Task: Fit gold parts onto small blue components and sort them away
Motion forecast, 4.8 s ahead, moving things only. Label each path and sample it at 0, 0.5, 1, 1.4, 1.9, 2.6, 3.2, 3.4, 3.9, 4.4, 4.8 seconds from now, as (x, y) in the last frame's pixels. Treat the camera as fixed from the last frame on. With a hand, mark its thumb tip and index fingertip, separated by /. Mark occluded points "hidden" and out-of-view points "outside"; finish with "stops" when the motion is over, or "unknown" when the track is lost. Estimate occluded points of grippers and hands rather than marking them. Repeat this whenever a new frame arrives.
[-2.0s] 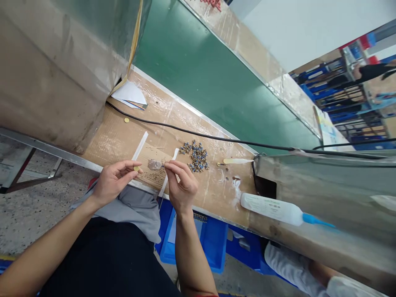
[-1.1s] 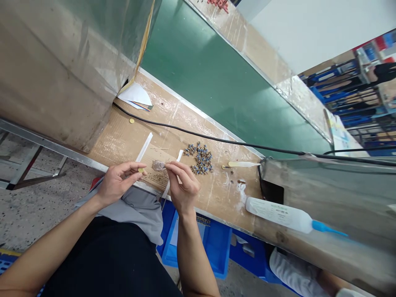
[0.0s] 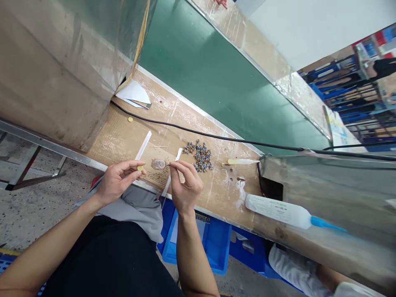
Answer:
small gold disc: (140, 168) (140, 168) (140, 168) (141, 168) (149, 180) (148, 177) (144, 176) (145, 176) (146, 174) (145, 173) (153, 179)
small blue and metal component: (168, 163) (166, 165) (164, 166) (165, 166) (166, 180) (177, 173) (177, 173) (177, 173) (176, 174) (172, 175) (166, 181)
left hand: (144, 172)/(145, 164) (143, 172)/(146, 164) (143, 172)/(146, 164) (144, 172)/(146, 164) (151, 184)/(155, 173) (147, 176)/(149, 174) (146, 176)/(144, 175) (144, 170)/(148, 167) (152, 177)/(147, 172) (149, 175)/(148, 169) (152, 180)/(154, 175)
right hand: (174, 166)/(170, 164) (172, 168)/(167, 166) (171, 169)/(165, 167) (171, 169)/(165, 168) (171, 183)/(171, 182) (182, 175)/(182, 172) (182, 174)/(181, 171) (182, 173)/(181, 171) (181, 174)/(180, 173) (177, 177)/(175, 175) (171, 183)/(171, 181)

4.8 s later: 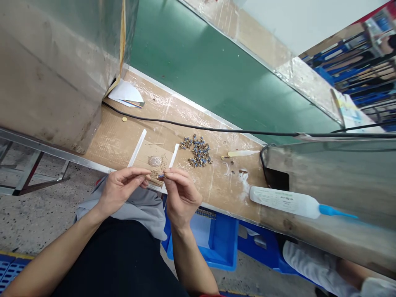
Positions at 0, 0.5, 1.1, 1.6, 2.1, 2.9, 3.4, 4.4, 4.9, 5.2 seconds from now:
small gold disc: (148, 176) (145, 171) (147, 177) (148, 179) (148, 180) hidden hidden (157, 187) (161, 190) (165, 191)
small blue and metal component: (161, 177) (159, 176) (153, 179) (152, 180) (151, 180) (152, 188) (156, 191) (157, 193) (162, 199) (166, 200)
left hand: (147, 177)/(149, 173) (144, 171)/(145, 167) (150, 181)/(151, 172) (148, 183)/(154, 174) (148, 183)/(155, 174) (149, 187)/(157, 179) (151, 192)/(162, 183) (152, 189)/(160, 185) (156, 190)/(163, 193) (157, 192)/(164, 196)
right hand: (166, 178)/(165, 176) (164, 178)/(163, 175) (159, 180)/(157, 178) (157, 181)/(154, 180) (157, 182)/(153, 181) (159, 190)/(153, 187) (159, 197)/(158, 197) (157, 203)/(156, 205) (166, 192)/(166, 191) (168, 194)/(169, 195)

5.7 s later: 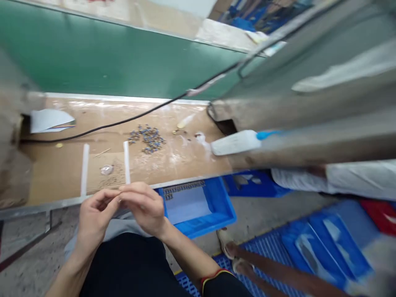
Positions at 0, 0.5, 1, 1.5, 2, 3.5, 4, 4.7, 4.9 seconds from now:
blue component with gold cap: (176, 131) (176, 131) (176, 131) (176, 131) (176, 128) (120, 210) (116, 212) (113, 212) (112, 212)
left hand: (122, 197)/(122, 197) (149, 207)/(150, 204) (141, 211)/(142, 207) (140, 211)/(141, 208) (138, 208)/(136, 220) (116, 217)/(114, 209) (115, 215)/(113, 208) (112, 216)/(110, 207) (111, 215)/(109, 207)
right hand: (126, 200)/(120, 197) (184, 191)/(181, 189) (175, 189)/(176, 190) (182, 187)/(182, 193) (180, 133)/(180, 126) (116, 215)/(115, 213) (112, 211)/(117, 214) (109, 209)/(117, 211) (109, 209)/(117, 212)

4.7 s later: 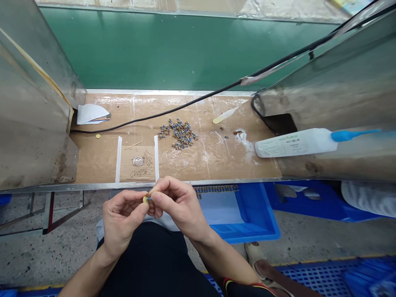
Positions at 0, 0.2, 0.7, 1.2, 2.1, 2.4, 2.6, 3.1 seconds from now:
blue component with gold cap: (147, 200) (147, 200) (148, 197) (148, 196) (162, 189) hidden hidden hidden
left hand: (149, 203)/(148, 195) (148, 202)/(147, 194) (149, 202)/(147, 193) (148, 195)/(151, 194) (159, 191)/(159, 189) (179, 200)/(181, 198) (182, 204)/(184, 205) (176, 206)/(177, 206)
right hand: (150, 196)/(155, 200) (150, 196)/(155, 200) (148, 193)/(154, 199) (149, 190)/(156, 197) (163, 193)/(163, 181) (191, 196)/(189, 188) (221, 193)/(218, 189) (206, 190)/(206, 192)

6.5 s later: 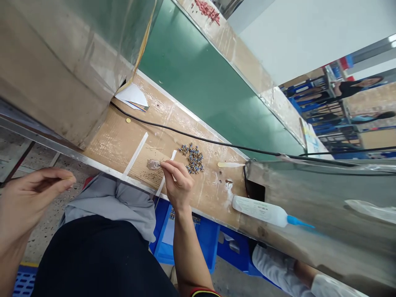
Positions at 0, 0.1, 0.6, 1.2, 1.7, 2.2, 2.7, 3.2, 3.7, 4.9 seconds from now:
small gold disc: hidden hidden (98, 183) (128, 174) (128, 175) (128, 175) (128, 173) (127, 173) (127, 172) (147, 188)
small blue and metal component: (159, 164) (159, 164) (158, 164) (161, 166) (161, 167) (162, 164) (162, 166) (160, 167) (159, 168) (152, 188)
left hand: (71, 176)/(66, 173) (84, 182)/(80, 177) (96, 182)/(98, 181) (129, 174)/(129, 171) (128, 174)/(128, 171) (128, 174)/(128, 172) (129, 175)/(129, 171) (129, 175)/(129, 171) (131, 176)/(130, 169) (146, 191)/(152, 183)
right hand: (165, 168)/(159, 164) (165, 168)/(158, 164) (164, 168)/(158, 164) (166, 169)/(161, 166) (167, 170)/(162, 168) (168, 166)/(164, 164) (169, 169)/(165, 166) (165, 170)/(161, 167) (166, 171)/(160, 169) (158, 191)/(156, 188)

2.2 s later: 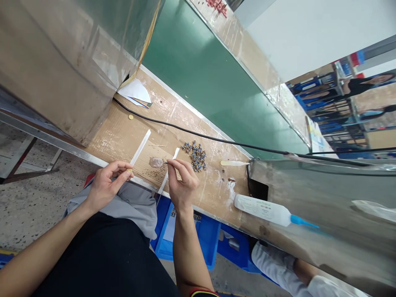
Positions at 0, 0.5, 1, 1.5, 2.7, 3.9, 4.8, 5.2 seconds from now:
small gold disc: (131, 172) (130, 170) (130, 170) (129, 169) (150, 186) hidden hidden hidden
small blue and metal component: (165, 162) (165, 164) (162, 164) (162, 165) (155, 186) (155, 190) stops
left hand: (131, 172)/(131, 169) (132, 172)/(131, 169) (132, 172)/(131, 169) (133, 173)/(132, 166) (148, 189)/(155, 181) (150, 193)/(161, 186) (148, 191)/(158, 190) (149, 188)/(157, 185)
right hand: (171, 164)/(166, 161) (172, 166)/(168, 164) (168, 168)/(163, 165) (169, 169)/(163, 166) (161, 189)/(160, 186) (162, 195)/(158, 191) (155, 203)/(154, 200) (156, 202)/(157, 195)

